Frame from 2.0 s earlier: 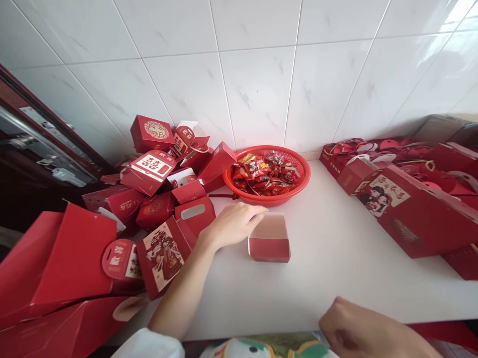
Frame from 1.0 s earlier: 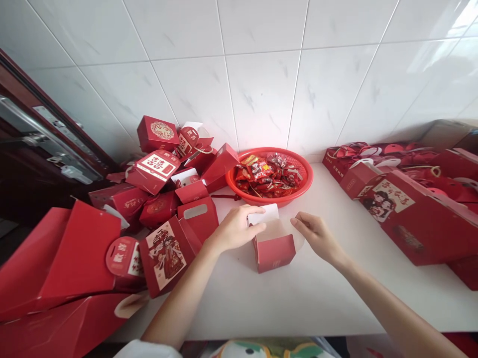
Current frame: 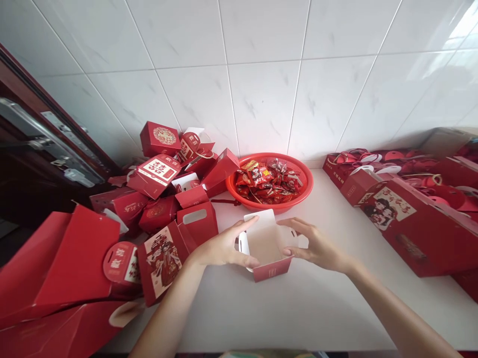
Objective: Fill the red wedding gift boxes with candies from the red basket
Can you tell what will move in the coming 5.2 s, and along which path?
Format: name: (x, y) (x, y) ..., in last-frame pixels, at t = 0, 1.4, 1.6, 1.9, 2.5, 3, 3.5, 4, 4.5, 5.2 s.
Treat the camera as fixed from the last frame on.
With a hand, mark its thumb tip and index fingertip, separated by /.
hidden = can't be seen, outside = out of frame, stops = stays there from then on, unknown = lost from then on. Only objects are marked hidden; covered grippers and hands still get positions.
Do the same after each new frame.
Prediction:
bunch of red and white candy packets: hidden (276, 175) (273, 173) (271, 172) (277, 176) (268, 166) (273, 167) (286, 165) (289, 165) (293, 166)
right hand: (282, 248)/(275, 223) (276, 168)/(274, 174) (272, 170)/(273, 169) (276, 167)/(277, 171) (276, 189)/(273, 181) (275, 173)/(280, 173) (275, 170)/(279, 173) (289, 160)/(292, 165) (291, 158)/(292, 163) (295, 159)/(294, 163)

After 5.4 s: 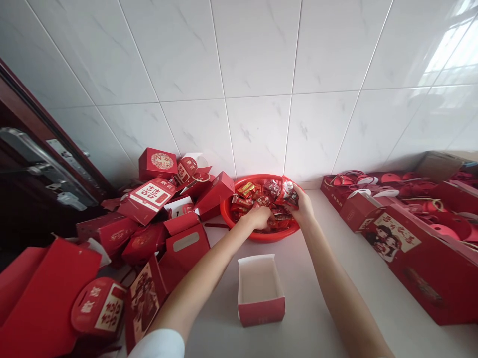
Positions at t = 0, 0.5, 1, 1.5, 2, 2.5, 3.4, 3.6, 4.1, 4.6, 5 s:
small square red gift box: (261, 291) (261, 291) (261, 291) (262, 266) (263, 270) (263, 275) (265, 275) (263, 276) (263, 276) stops
bunch of red and white candy packets: (288, 191) (288, 191) (288, 192) (274, 195) (247, 246) (247, 246) (259, 261) (257, 268) (257, 268) (257, 268) hidden
small red wrapped candy: hidden (264, 198) (262, 268) (262, 268) (262, 268) hidden hidden hidden hidden hidden hidden
left hand: (267, 232)/(273, 226) (272, 199)/(266, 204) (254, 263)/(251, 255) (251, 236)/(250, 239) unknown
right hand: (289, 183)/(290, 188) (290, 183)/(291, 186) (291, 187)/(293, 190) (277, 191)/(279, 192) (252, 244)/(251, 246) (252, 245)/(251, 238) (261, 255)/(246, 263) (262, 251)/(250, 255) (266, 253)/(258, 250) unknown

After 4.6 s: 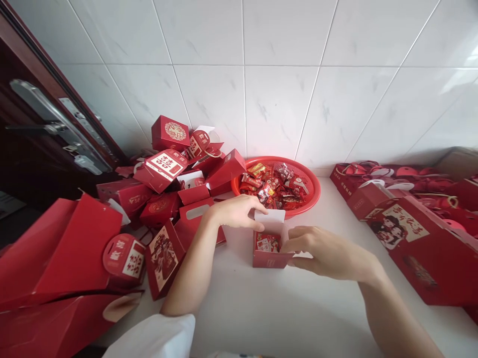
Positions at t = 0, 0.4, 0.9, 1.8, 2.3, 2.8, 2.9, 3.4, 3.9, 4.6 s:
small square red gift box: (270, 245) (273, 246) (274, 250) (273, 252) (280, 252) (288, 251) (288, 251) (292, 251) (297, 248) (328, 265)
left hand: (265, 230)/(269, 215) (260, 235)/(265, 225) (266, 259)/(272, 249) (267, 254)/(262, 234) (275, 255)/(270, 238) (281, 259)/(274, 240) (281, 258)/(273, 239) (289, 268)/(292, 226) (295, 265)/(288, 236) (309, 280)/(316, 244)

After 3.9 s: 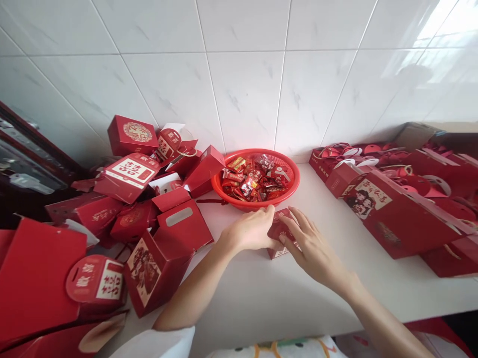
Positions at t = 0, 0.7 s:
small square red gift box: (282, 235) (311, 244)
left hand: (281, 251)/(272, 225) (294, 262)/(298, 228)
right hand: (282, 235)/(275, 220) (307, 248)/(311, 226)

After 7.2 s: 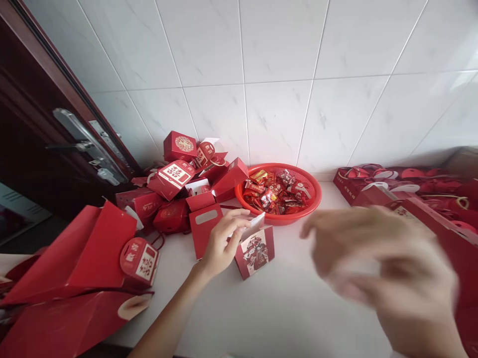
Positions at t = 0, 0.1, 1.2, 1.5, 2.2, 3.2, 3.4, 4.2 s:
red gift box with wedding couple picture: (255, 250) (258, 250) (268, 248) (266, 243) stops
left hand: (242, 225)/(250, 230) (248, 225)/(256, 233) (267, 233)/(272, 223) (265, 199)/(270, 199) (266, 219)/(262, 215) (270, 219)/(267, 217) (268, 218)/(266, 217) (269, 214)/(274, 215)

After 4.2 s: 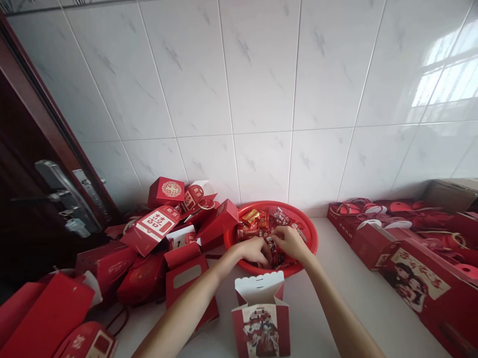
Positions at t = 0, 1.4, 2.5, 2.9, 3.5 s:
long gold wrapped candy: hidden (263, 248) (265, 224) (287, 214) (290, 219)
left hand: (265, 266)/(271, 267) (269, 234)/(271, 225) (268, 229)/(268, 206) (270, 221)/(269, 207) (266, 264)/(273, 262)
right hand: (274, 237)/(274, 242) (272, 227)/(272, 226) (270, 237)/(274, 236) (279, 223)/(284, 226) (288, 215)/(286, 219)

